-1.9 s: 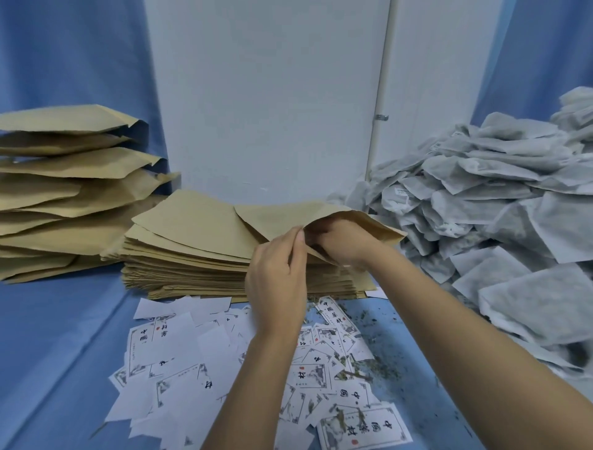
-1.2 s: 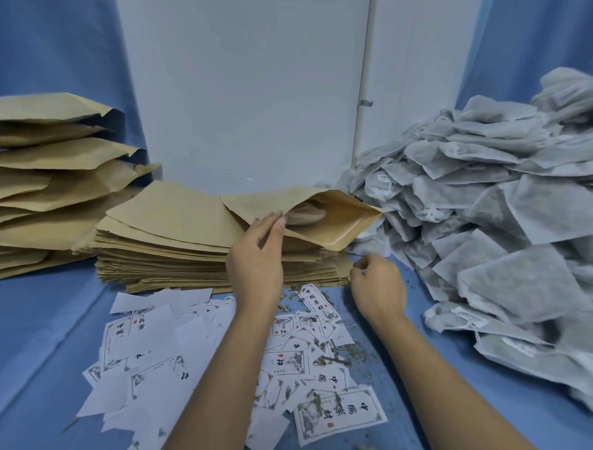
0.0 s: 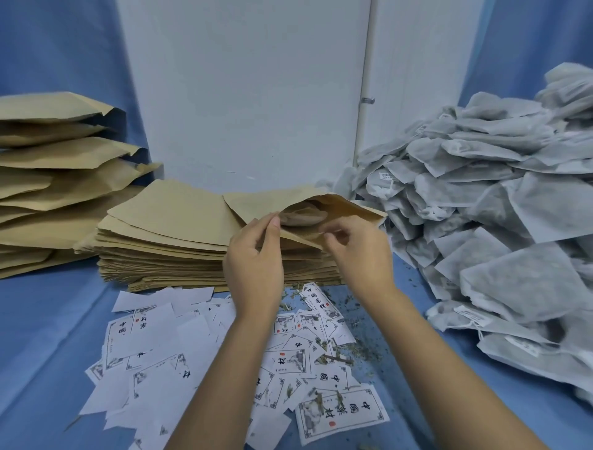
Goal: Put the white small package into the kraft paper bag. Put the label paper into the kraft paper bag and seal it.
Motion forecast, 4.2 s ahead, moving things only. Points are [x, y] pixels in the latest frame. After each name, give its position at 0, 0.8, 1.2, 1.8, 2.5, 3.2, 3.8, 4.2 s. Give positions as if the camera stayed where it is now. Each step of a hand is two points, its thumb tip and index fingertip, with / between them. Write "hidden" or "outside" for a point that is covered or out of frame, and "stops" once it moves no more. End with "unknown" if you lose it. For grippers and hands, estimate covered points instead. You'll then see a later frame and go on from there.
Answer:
kraft paper bag: [298, 213] [288, 212] [291, 215] [291, 218] [291, 220] [285, 220] [270, 222] [260, 223]
left hand: [275, 216]/[283, 207] [249, 209]/[251, 201] [248, 235]/[252, 230] [268, 248]/[269, 261] [269, 246]/[264, 257] [260, 243]/[261, 254] [255, 242]/[252, 252] [241, 241]/[235, 251]
right hand: [330, 230]/[319, 226] [302, 241]/[288, 258] [256, 226]/[250, 258] [268, 246]/[274, 256] [285, 241]/[291, 253] [284, 243]/[289, 255] [286, 245]/[292, 256] [299, 246]/[312, 253]

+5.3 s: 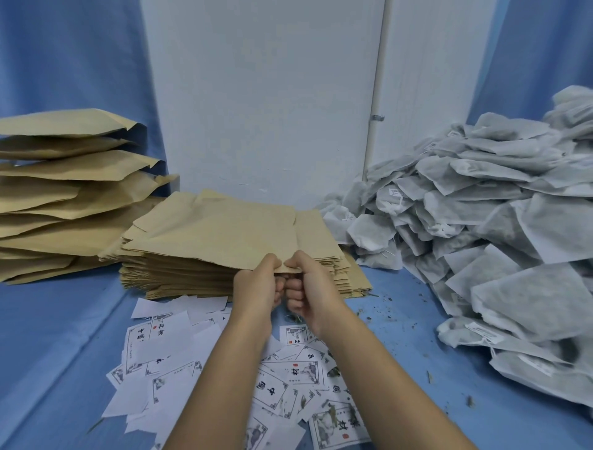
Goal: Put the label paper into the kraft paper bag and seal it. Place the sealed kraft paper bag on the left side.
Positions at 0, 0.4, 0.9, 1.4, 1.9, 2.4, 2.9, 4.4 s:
kraft paper bag: [227, 236] [234, 236] [242, 238] [261, 237] [263, 237] [215, 232] [53, 78] [36, 101]
kraft paper bag: hidden hidden hidden hidden hidden hidden [194, 218] [238, 228]
left hand: [278, 264]/[278, 276] [272, 260]/[272, 274] [270, 260]/[275, 275] [232, 259]/[228, 264] [192, 249]/[206, 256] [219, 249]/[212, 235] [81, 124]/[76, 119] [216, 276]/[221, 269]
right hand: [283, 267]/[287, 277] [294, 263]/[307, 272] [294, 265]/[304, 276] [320, 263]/[331, 273] [321, 261]/[331, 271] [280, 262]/[278, 262] [148, 131]/[145, 119] [240, 260]/[250, 263]

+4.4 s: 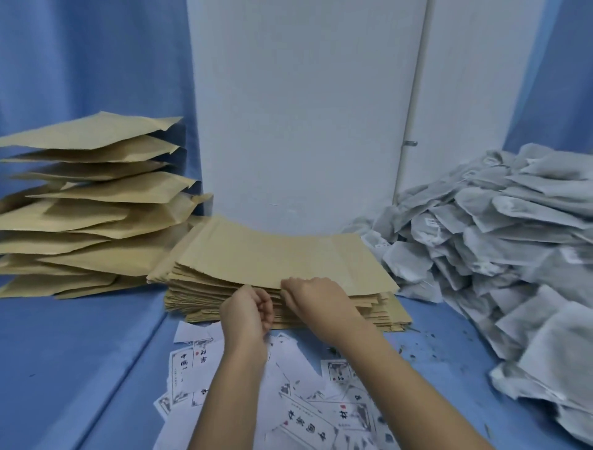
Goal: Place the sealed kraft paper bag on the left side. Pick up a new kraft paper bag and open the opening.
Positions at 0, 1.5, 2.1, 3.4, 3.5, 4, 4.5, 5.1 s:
kraft paper bag: [283, 257] [299, 238] [289, 266] [321, 262] [335, 246] [295, 263] [296, 266] [327, 264]
left hand: [260, 305]/[266, 299] [305, 278]/[329, 247] [310, 294]/[316, 270] [266, 291]/[274, 260] [280, 284]/[289, 252] [267, 295]/[272, 281] [266, 279]/[217, 238] [287, 262]/[285, 242]
right hand: [282, 288]/[290, 291] [322, 284]/[314, 278] [317, 302]/[327, 292] [349, 275]/[350, 266] [320, 279]/[322, 258] [342, 288]/[317, 246] [353, 276]/[349, 244] [400, 250]/[374, 243]

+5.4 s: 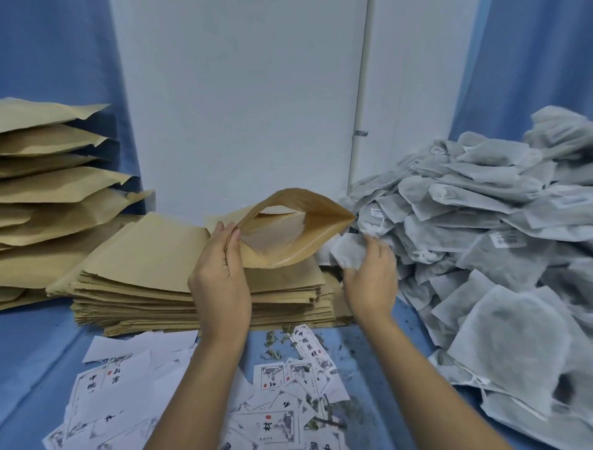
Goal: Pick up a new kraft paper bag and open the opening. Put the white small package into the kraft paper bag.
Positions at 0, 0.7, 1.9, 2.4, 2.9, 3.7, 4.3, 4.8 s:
kraft paper bag: [283, 227] [325, 204] [319, 208] [300, 214] [271, 224] [268, 225] [274, 230] [268, 222]
bunch of white sachets: hidden hidden hidden hidden hidden hidden [362, 258] [366, 230]
white sachet: hidden hidden hidden [358, 268] [331, 327] [340, 288] hidden hidden
left hand: [234, 237]/[229, 223] [274, 211]/[274, 205] [264, 217]/[268, 214] [235, 226]/[245, 220] [197, 239]/[212, 230] [196, 239]/[211, 237] [201, 243]/[215, 238] [192, 239]/[203, 233]
right hand: [351, 264]/[366, 231] [396, 238]/[388, 225] [354, 246]/[368, 245] [359, 249]/[370, 250] [338, 268]/[333, 273] [353, 281]/[327, 264] [362, 284]/[369, 255] [367, 256]/[375, 241]

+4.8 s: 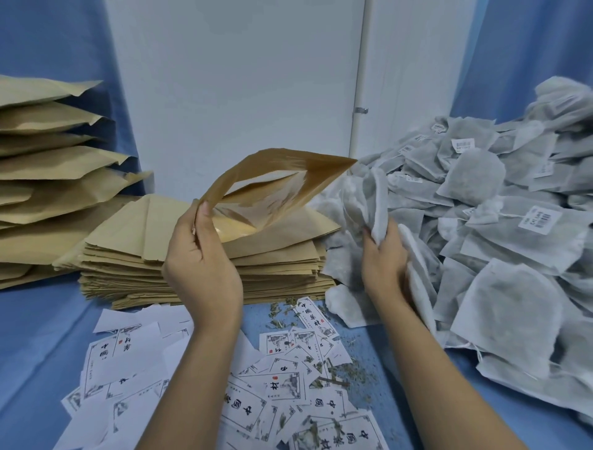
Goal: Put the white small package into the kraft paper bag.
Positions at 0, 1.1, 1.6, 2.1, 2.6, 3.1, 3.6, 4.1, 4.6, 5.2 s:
kraft paper bag: [271, 192] [250, 217] [264, 221] [257, 219] [257, 222] [253, 211] [249, 212] [253, 218] [277, 215] [281, 217]
bunch of white sachets: [367, 204] [286, 257] [274, 230] [261, 224] [247, 218] [236, 209] [233, 211] [241, 215] [264, 218] [267, 219]
bunch of white sachets: hidden hidden hidden hidden hidden hidden hidden hidden [363, 228] [386, 251]
left hand: [196, 208]/[206, 205] [216, 226]/[218, 215] [246, 232]/[244, 217] [238, 228]/[237, 215] [216, 219]/[217, 211] [192, 214]/[192, 202] [192, 215]/[192, 202] [200, 217]/[205, 204] [225, 217]/[232, 206] [226, 219]/[233, 210]
right hand: [368, 229]/[376, 215] [307, 250]/[296, 242] [283, 217]/[284, 222] [262, 230]/[262, 247] [349, 232]/[335, 237] [323, 238]/[328, 228] [339, 236]/[320, 236] [339, 235]/[330, 237] [355, 232]/[359, 211] [390, 261]/[384, 245]

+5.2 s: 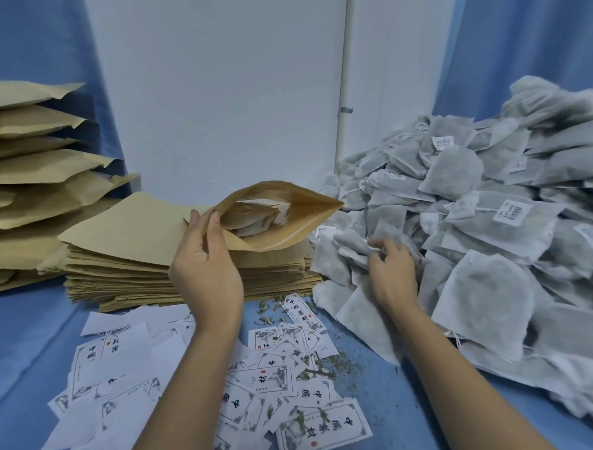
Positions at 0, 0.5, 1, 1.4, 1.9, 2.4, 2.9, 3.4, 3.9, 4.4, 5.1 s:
kraft paper bag: [266, 215] [255, 199] [208, 213] [246, 214] [250, 216] [252, 224] [253, 224] [248, 225] [248, 219] [244, 222] [251, 223]
bunch of white sachets: [252, 217] [234, 203] hidden hidden hidden hidden hidden hidden hidden hidden hidden
bunch of white sachets: [371, 246] [355, 208] [295, 244] [268, 222] [260, 220] [250, 217] [248, 215] [253, 215] hidden hidden hidden
white sachet: hidden hidden hidden hidden hidden [358, 268] [330, 246] [300, 225] [273, 226] [253, 227] [247, 225]
left hand: [210, 218]/[218, 209] [190, 214]/[187, 198] [195, 225]/[190, 211] [236, 230]/[231, 218] [238, 223]/[235, 212] [226, 217]/[221, 205] [209, 217]/[218, 209] [220, 219]/[229, 212] [245, 226]/[241, 214] [218, 219]/[226, 210] [223, 220]/[226, 208]
right hand: [375, 256]/[369, 241] [357, 221]/[363, 211] [308, 229]/[289, 226] [276, 219]/[272, 223] [261, 215]/[259, 233] [312, 225]/[300, 236] [340, 258]/[336, 247] [325, 215]/[317, 214] [262, 226]/[268, 234] [280, 218]/[276, 233] [273, 254]/[265, 276]

